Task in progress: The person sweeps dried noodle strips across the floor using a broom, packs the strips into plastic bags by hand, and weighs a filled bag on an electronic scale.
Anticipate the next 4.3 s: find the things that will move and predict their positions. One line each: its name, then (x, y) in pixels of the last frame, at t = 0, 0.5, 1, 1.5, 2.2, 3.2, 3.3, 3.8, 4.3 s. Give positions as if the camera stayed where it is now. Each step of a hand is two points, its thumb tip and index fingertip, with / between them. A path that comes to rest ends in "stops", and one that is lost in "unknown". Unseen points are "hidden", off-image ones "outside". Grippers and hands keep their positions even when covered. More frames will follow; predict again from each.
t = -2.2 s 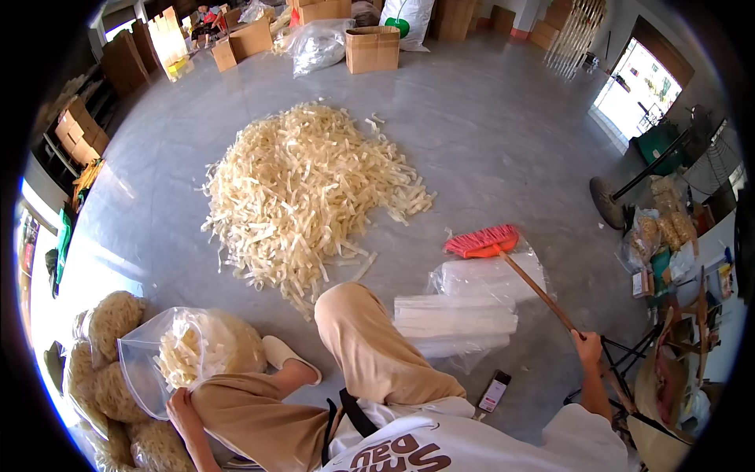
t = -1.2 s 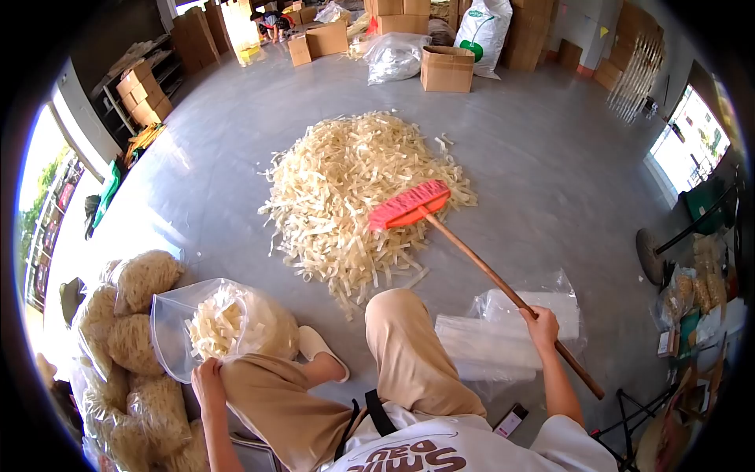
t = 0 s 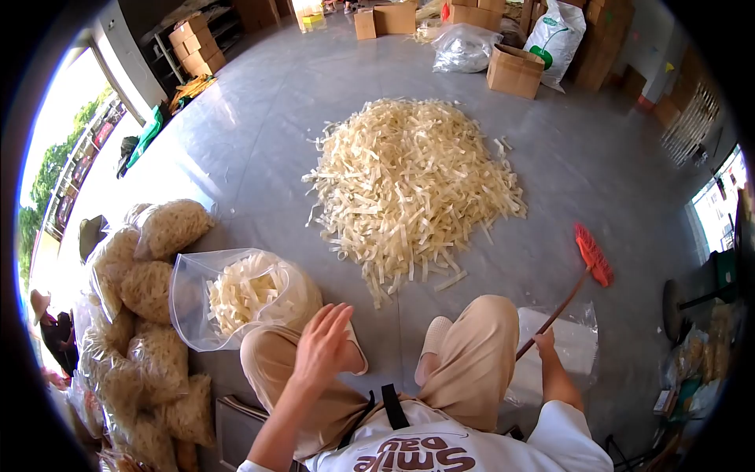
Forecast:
large handful of pale noodle strips: hidden hidden hidden (390, 249) (397, 236) (372, 193) (333, 190) (200, 285) (218, 296)
left hand: (346, 334)/(348, 308) (377, 304)/(354, 296) (379, 292)/(345, 287) (379, 275)/(340, 271) (398, 261)/(390, 242) (380, 252)/(378, 199) (352, 261)/(341, 205) (243, 309)/(202, 286) (231, 314)/(211, 293)
right hand: (535, 335)/(545, 324) (467, 242)/(465, 229) (401, 226)/(405, 195) (401, 238)/(403, 206) (387, 246)/(400, 233) (369, 225)/(385, 203) (343, 231)/(353, 207) (214, 309)/(204, 289) (234, 307)/(219, 289)

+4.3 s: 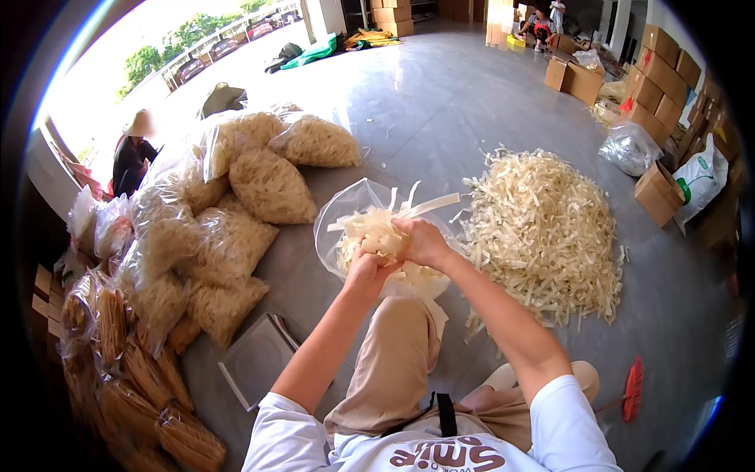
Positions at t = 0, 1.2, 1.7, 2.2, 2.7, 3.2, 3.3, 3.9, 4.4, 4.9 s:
clear zip bag of noodle strips: (375, 242) (388, 252) stops
smaller handful of pale noodle strips: hidden hidden hidden hidden (507, 319) (507, 313) (508, 308) (539, 243) (404, 224) hidden
left hand: (388, 258)/(373, 226) (379, 178)/(390, 185) (394, 197)/(396, 191) (530, 284)/(533, 274) (465, 338)/(456, 300) (498, 333)/(492, 303) (514, 326)/(507, 309) (537, 283)/(540, 260) (385, 253)/(396, 226) (386, 254)/(395, 236)
right hand: (395, 254)/(389, 229) (411, 269)/(397, 263) (450, 234)/(435, 227) (552, 287)/(570, 268) (545, 337)/(568, 313) (505, 324)/(521, 310) (504, 316)/(515, 308) (539, 264)/(549, 251) (420, 243)/(427, 208) (490, 230)/(486, 217)

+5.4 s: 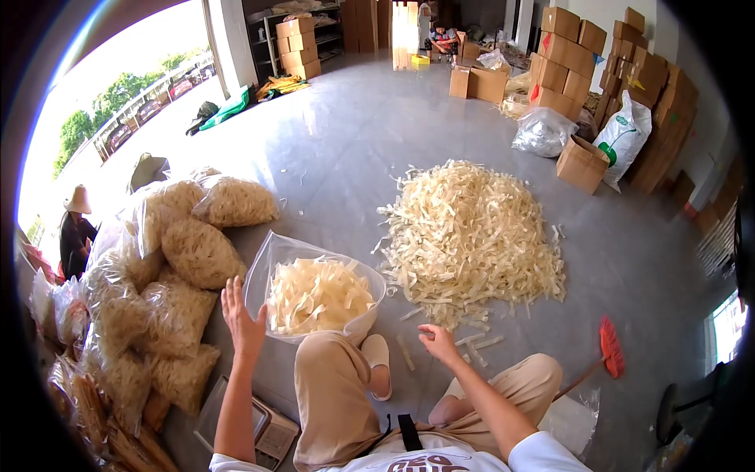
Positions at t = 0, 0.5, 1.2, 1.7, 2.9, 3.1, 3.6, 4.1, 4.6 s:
clear zip bag of noodle strips: (316, 293) (316, 301) (196, 380) (185, 419) stops
small bunch of long noodle strips: hidden hidden hidden hidden hidden hidden hidden (165, 428) (147, 442)
left hand: (261, 307)/(238, 278) (235, 311)/(244, 316) (92, 372)/(100, 375) (126, 446)/(132, 445) (131, 469)/(132, 465) (130, 462)/(119, 463) (198, 459)/(169, 412) (175, 446)/(170, 423) (139, 445)/(134, 434)
right hand: (418, 335)/(417, 326) (369, 266)/(369, 269) (201, 280)/(204, 295) (183, 376)/(186, 383) (183, 364)/(181, 340) (193, 353)/(188, 332) (215, 354)/(205, 340) (228, 360)/(216, 352) (245, 361)/(233, 355)

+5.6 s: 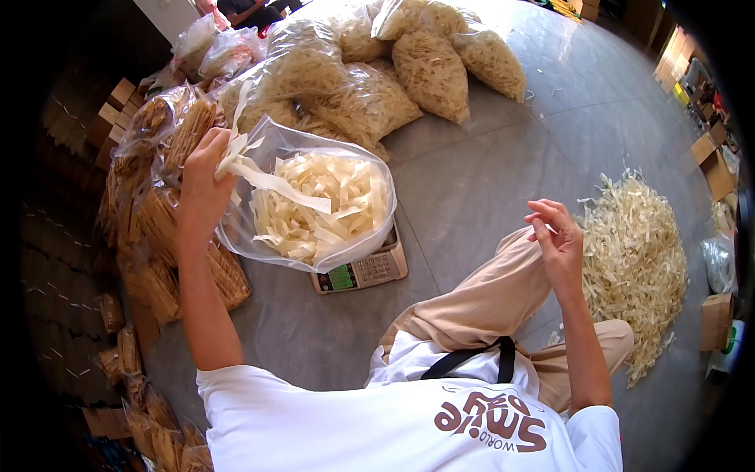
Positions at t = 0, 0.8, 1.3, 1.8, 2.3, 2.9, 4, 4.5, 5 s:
clear zip bag of noodle strips: (313, 201) (313, 201) (313, 201) (313, 201) (313, 201) (313, 201) (496, 163) (617, 205) (558, 296)
small bunch of long noodle strips: (242, 159) (587, 93) (674, 307) hidden hidden hidden hidden hidden hidden
left hand: (233, 163)/(237, 138) (593, 107)/(605, 97) (674, 298)/(698, 270) (610, 360)/(613, 354) (510, 469)/(512, 468) (348, 214)/(343, 204) (436, 25)/(439, 36) (607, 64)/(604, 74) (594, 215)/(589, 225)
right hand: (537, 219)/(531, 204) (535, 293)/(536, 279) (568, 343)/(575, 332) (566, 356)/(571, 346) (570, 358)/(573, 347) (552, 290)/(548, 274) (632, 197)/(625, 195) (689, 304)/(682, 299) (632, 339)/(627, 337)

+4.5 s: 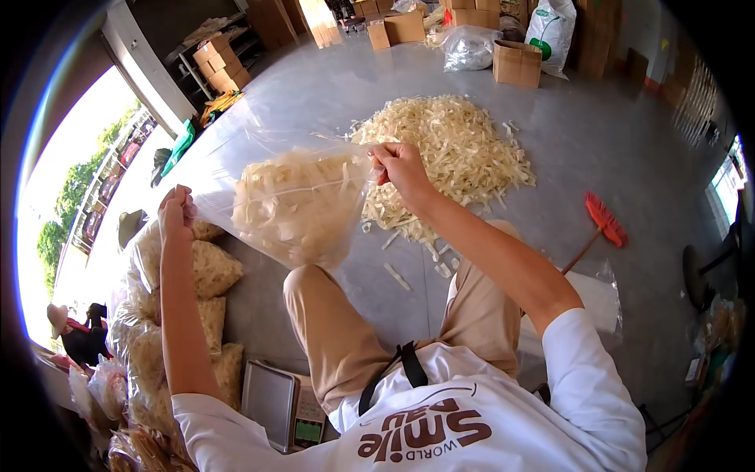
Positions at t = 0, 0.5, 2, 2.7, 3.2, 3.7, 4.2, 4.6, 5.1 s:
clear zip bag of noodle strips: (293, 203) (378, 262) (367, 278) (369, 279) (366, 275) (369, 273) stops
left hand: (182, 184)/(187, 190) (297, 225)/(300, 234) (297, 264)/(297, 267) (405, 361)/(390, 363) (398, 365)/(392, 369) (390, 369)/(384, 375) (388, 363)/(379, 370) (387, 366)/(378, 376) (386, 336)/(372, 343)
right hand: (375, 145)/(368, 156) (441, 198)/(436, 204) (435, 270)/(439, 281) (407, 348)/(405, 343) (403, 349)/(389, 336) (389, 356)/(387, 348) (389, 339)/(386, 336) (387, 315)/(387, 308) (385, 305)/(383, 299)

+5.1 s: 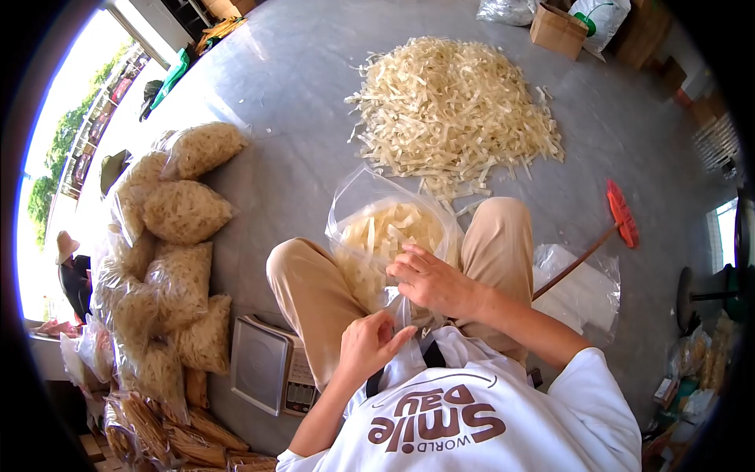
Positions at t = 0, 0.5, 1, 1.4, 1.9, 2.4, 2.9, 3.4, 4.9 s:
clear zip bag of noodle strips: (393, 242) (396, 256) (398, 256) (403, 253) (402, 247) (407, 240) (406, 250) stops
left hand: (409, 330)/(391, 334) (420, 318)/(410, 328) (418, 325)/(409, 333) (403, 323)/(392, 331) (407, 333)/(397, 340) (407, 329)/(397, 339) (405, 330)/(392, 342) (405, 333)/(390, 345) (407, 337)/(395, 346)
right hand: (411, 292)/(408, 284) (397, 254)/(388, 244) (389, 159)/(384, 159) (429, 138)/(424, 137) (406, 316)/(393, 313) (410, 316)/(404, 312) (419, 276)/(413, 273) (428, 200)/(423, 199) (440, 138)/(443, 140)

